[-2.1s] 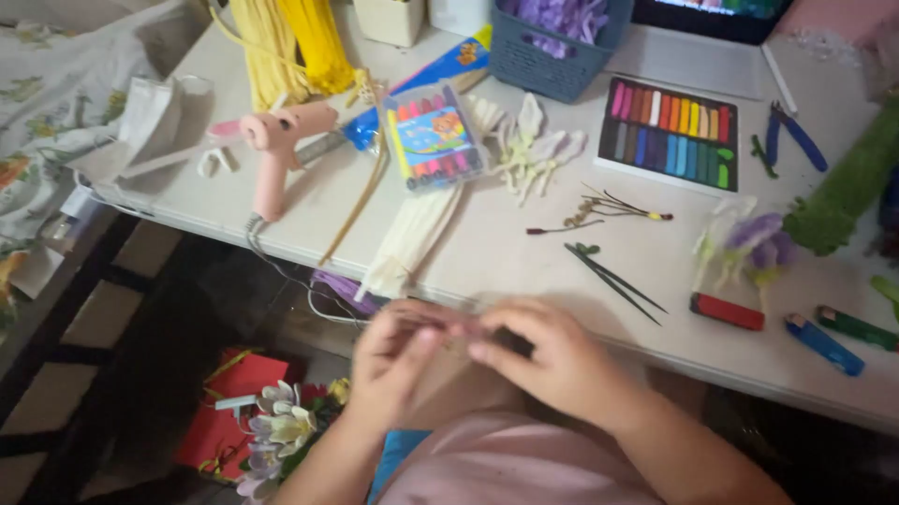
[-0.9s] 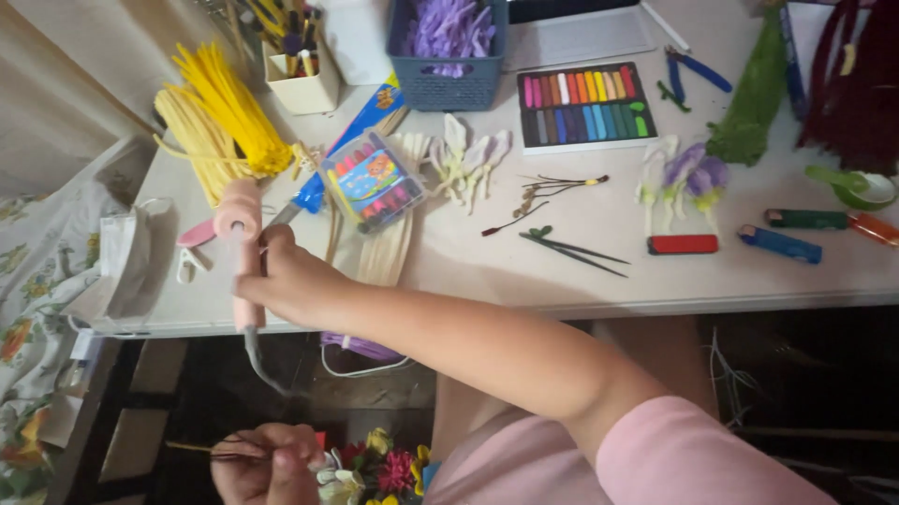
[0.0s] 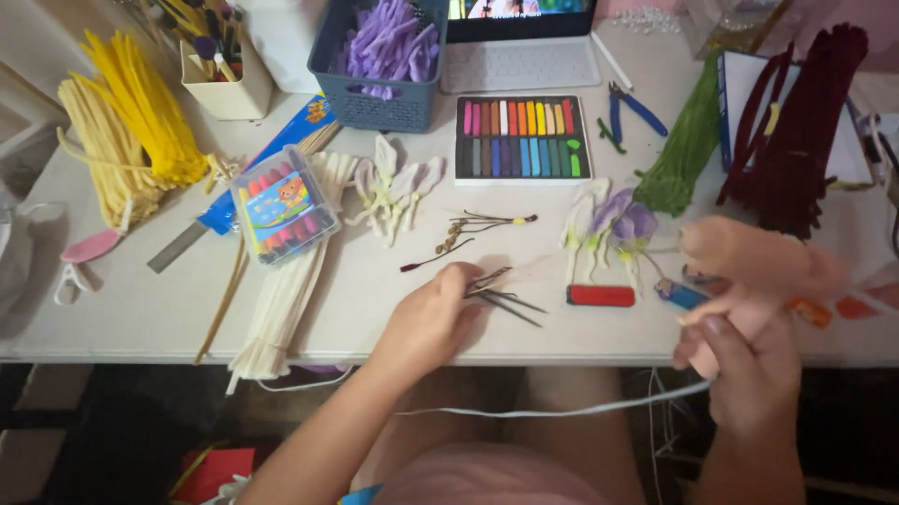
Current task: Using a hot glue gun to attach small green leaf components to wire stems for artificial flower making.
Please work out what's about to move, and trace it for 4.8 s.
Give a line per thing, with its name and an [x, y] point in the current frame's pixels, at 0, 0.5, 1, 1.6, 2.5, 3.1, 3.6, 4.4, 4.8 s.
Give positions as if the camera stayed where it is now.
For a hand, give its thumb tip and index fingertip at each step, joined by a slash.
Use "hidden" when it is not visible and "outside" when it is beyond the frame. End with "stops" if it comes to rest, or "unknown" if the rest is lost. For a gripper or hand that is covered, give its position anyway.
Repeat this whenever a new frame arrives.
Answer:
pink hot glue gun: [751, 274] [659, 266] [598, 262] [598, 281] [609, 294] [610, 292] [602, 305] [603, 309] [609, 316]
bunch of dark wire stems with one yellow stem: [480, 281] [339, 293] [175, 279] [450, 277] [440, 285] [456, 291] [458, 304] [441, 297] [446, 304]
black tweezers: [503, 302] [354, 286] [219, 272] [210, 286] stops
left hand: [476, 312]/[469, 280] [357, 301]/[338, 286] [203, 286]/[177, 292] [434, 280]/[444, 276] [436, 285]/[449, 271] [450, 293]/[459, 285] [453, 303]/[461, 293] [481, 325]/[446, 285] [481, 318]/[451, 292]
right hand: [709, 315]/[689, 320] [609, 310]/[662, 293] [568, 295]/[607, 270] [581, 312]/[609, 298] [600, 311]/[632, 298] [605, 313]/[635, 285] [610, 328]/[622, 319] [601, 323]/[615, 330] [605, 332]/[621, 332]

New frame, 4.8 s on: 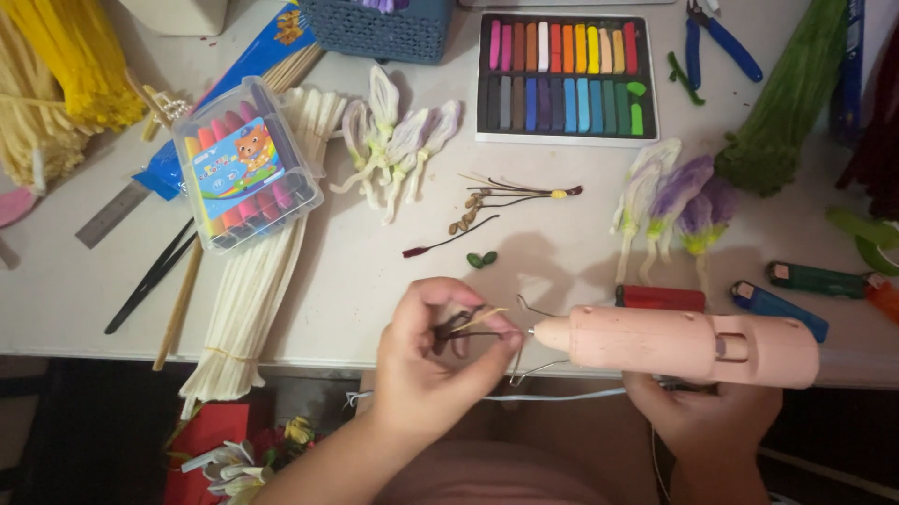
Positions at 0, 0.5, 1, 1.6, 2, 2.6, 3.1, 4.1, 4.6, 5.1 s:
pink hot glue gun: [683, 345] [707, 347] [711, 354] [637, 309] [600, 276] [572, 275] [556, 266] [556, 266] [600, 311] [811, 344]
bunch of dark wire stems with one yellow stem: [465, 324] [376, 316] [345, 339] [341, 358] [370, 390] [397, 393] [466, 393] [470, 375] [410, 359] [534, 197]
dark wire bundle with yellow band: [528, 191] [528, 191] [528, 191] [528, 191] [528, 191] [528, 191] [528, 191] [528, 191] [528, 191] [556, 193]
left hand: [513, 344]/[473, 309] [384, 327]/[376, 294] [367, 345]/[346, 311] [353, 374]/[334, 323] [401, 396]/[364, 318] [421, 394]/[395, 330] [489, 397]/[478, 333] [489, 394]/[472, 333] [444, 368]/[428, 320] [526, 205]/[556, 171]
right hand: [657, 346]/[681, 350] [679, 341]/[700, 335] [666, 342]/[716, 315] [643, 363]/[673, 301] [590, 338]/[629, 304] [568, 355]/[613, 334] [547, 392]/[543, 361] [501, 340]/[533, 312] [563, 375]/[574, 327] [757, 419]/[666, 380]

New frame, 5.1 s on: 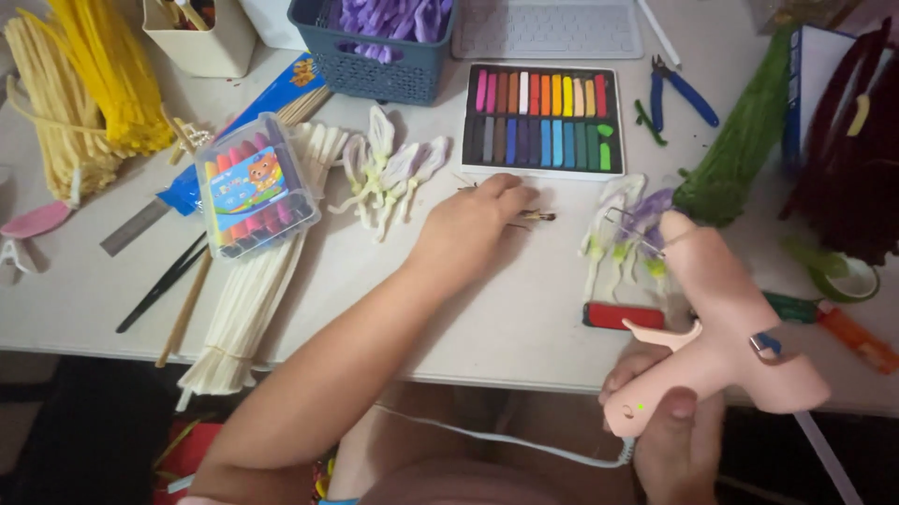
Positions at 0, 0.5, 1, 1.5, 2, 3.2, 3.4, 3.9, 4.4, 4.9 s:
pink hot glue gun: [723, 337] [717, 302] [664, 296] [661, 337] [640, 363] [644, 369] [641, 369] [642, 366] [643, 370] [611, 283]
bunch of dark wire stems with one yellow stem: [511, 217] [433, 231] [383, 283] [412, 323] [435, 368] [437, 372] [439, 372] [438, 372] [435, 370] [394, 359]
dark wire bundle with yellow band: [528, 213] [459, 237] [450, 232] stops
single wire stem with maroon tip: [421, 252] [412, 251] [404, 250] stops
cluster of small brown seed pieces: [434, 227] [423, 227] [414, 226] stops
left hand: [505, 225]/[531, 195] [430, 250]/[440, 222] [408, 297]/[392, 247] [406, 330]/[428, 316] [435, 370]/[444, 361] [438, 370]/[453, 362] [441, 372]/[456, 361] [443, 371]/[456, 362] [439, 369]/[452, 360] [398, 357]/[404, 356]
right hand: [685, 407]/[622, 383] [636, 377]/[639, 366] [606, 384]/[597, 373] [604, 378]/[625, 372] [610, 382]/[644, 395] [623, 387]/[639, 374] [617, 384]/[641, 370] [619, 383]/[644, 365] [616, 390]/[652, 355] [622, 357]/[633, 316]

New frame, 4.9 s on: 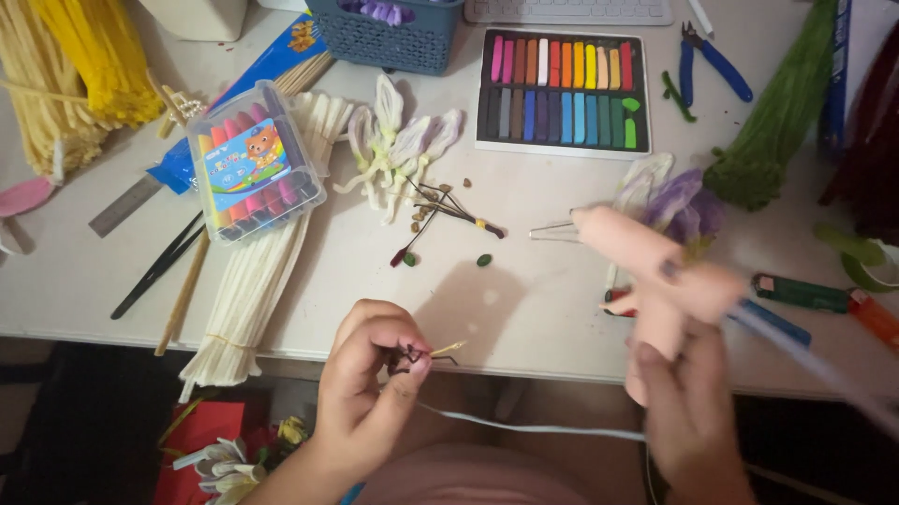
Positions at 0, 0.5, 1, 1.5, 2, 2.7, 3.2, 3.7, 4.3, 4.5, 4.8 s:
pink hot glue gun: [660, 281] [566, 237] [512, 259] stops
bunch of dark wire stems with one yellow stem: [414, 358] [392, 337] [394, 324] [392, 337] [392, 303] [359, 315] [382, 316] [387, 329] [384, 332] [389, 341] [389, 355]
small green leaf piece: [483, 260] [483, 260] [483, 260] [483, 260] [483, 260] [483, 260] [483, 260] [483, 260] [509, 283] [519, 293] [532, 305]
red lighter: [621, 300] [621, 300] [621, 300] [621, 300] [621, 300] [621, 300] [621, 300] [639, 319] [645, 331] stops
left hand: [419, 355]/[424, 353] [394, 338]/[399, 334] [393, 330]/[393, 327] [392, 343]/[393, 339] [392, 312]/[396, 312] [362, 318]/[369, 315] [378, 328]/[389, 325] [388, 333]/[391, 330] [381, 340]/[389, 332] [386, 347]/[392, 344] [383, 358]/[390, 358]
right hand: [649, 352]/[661, 308] [557, 305]/[596, 264] [512, 396]/[520, 383] [447, 368]/[442, 362] [760, 439]/[713, 422] [682, 484]/[688, 463] [553, 328]/[551, 318] [520, 294]/[497, 279] [521, 294]/[519, 283] [520, 291]/[520, 279] [535, 301]/[538, 303]

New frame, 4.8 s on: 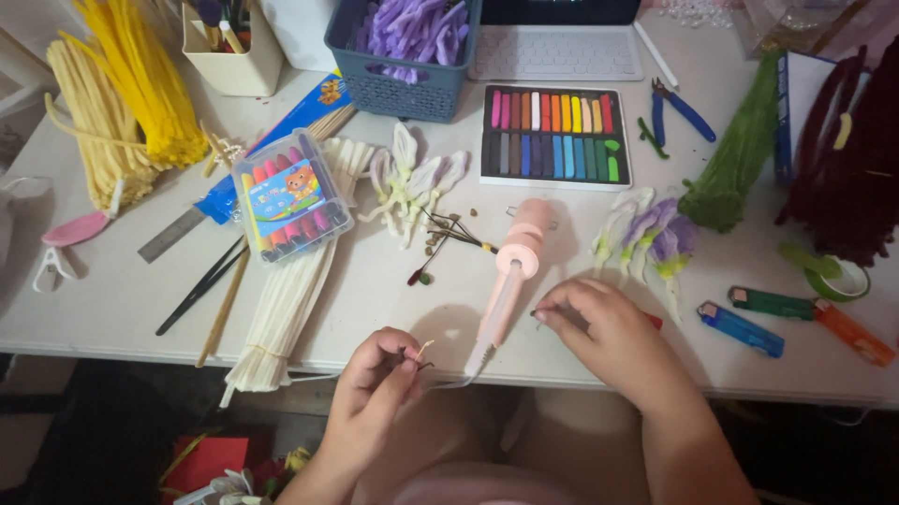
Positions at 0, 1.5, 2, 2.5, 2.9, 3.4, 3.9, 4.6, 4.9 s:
bunch of dark wire stems with one yellow stem: [414, 358] [417, 371] [452, 429] [488, 407] [502, 407] [490, 399] [486, 400] [504, 412] [511, 427]
small green leaf piece: [538, 316] hidden hidden [548, 409] [553, 424] [543, 416] [538, 416] [580, 400] [576, 402]
left hand: [409, 361]/[415, 361] [413, 381]/[421, 379] [452, 434]/[457, 432] [525, 443]/[508, 398] [543, 435]/[524, 403] [536, 421]/[515, 403] [530, 422]/[514, 403] [516, 425]/[521, 421] [526, 439]/[519, 439]
right hand: [541, 311]/[544, 314] outside/[675, 472] [679, 470]/[654, 456] [566, 413]/[579, 403] [567, 433]/[571, 430] [557, 422]/[550, 407] [547, 424]/[545, 410] [578, 416]/[580, 396] [577, 420]/[583, 397]

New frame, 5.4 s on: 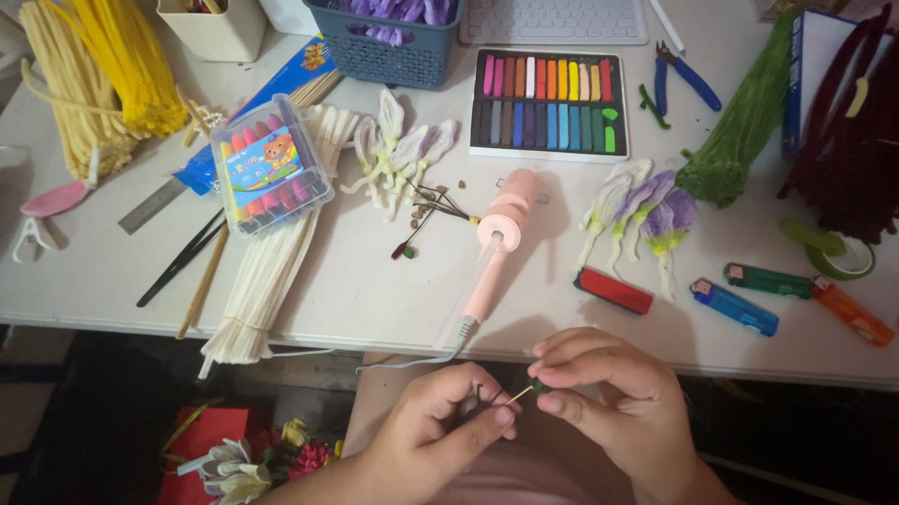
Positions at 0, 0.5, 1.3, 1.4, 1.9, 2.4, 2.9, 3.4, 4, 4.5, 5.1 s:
bunch of dark wire stems with one yellow stem: [489, 403] [493, 405] [495, 404] [495, 404] [490, 404] [490, 406] [488, 401] [480, 391] [478, 404] [477, 405] [447, 381]
small green leaf piece: [539, 384] [542, 390] [540, 393] [541, 393] [540, 391] [537, 393] [537, 389] [530, 375] [529, 392] [524, 392] [438, 347]
left hand: [506, 415]/[494, 417] [510, 418]/[499, 418] [510, 417]/[504, 417] [510, 410]/[514, 409] [512, 409]/[517, 402] [513, 414]/[517, 406] [511, 406]/[517, 400] [506, 390]/[506, 401] [508, 408]/[513, 417] [505, 406]/[511, 412] [470, 393]/[466, 381]
right hand: [538, 401]/[546, 382] [548, 399]/[541, 386] [547, 399]/[540, 385] [548, 399]/[540, 385] [545, 394]/[540, 384] [544, 395]/[535, 384] [552, 390]/[534, 378] [553, 380]/[529, 367] [551, 407]/[532, 392] [559, 415]/[535, 391] [465, 434]/[468, 374]

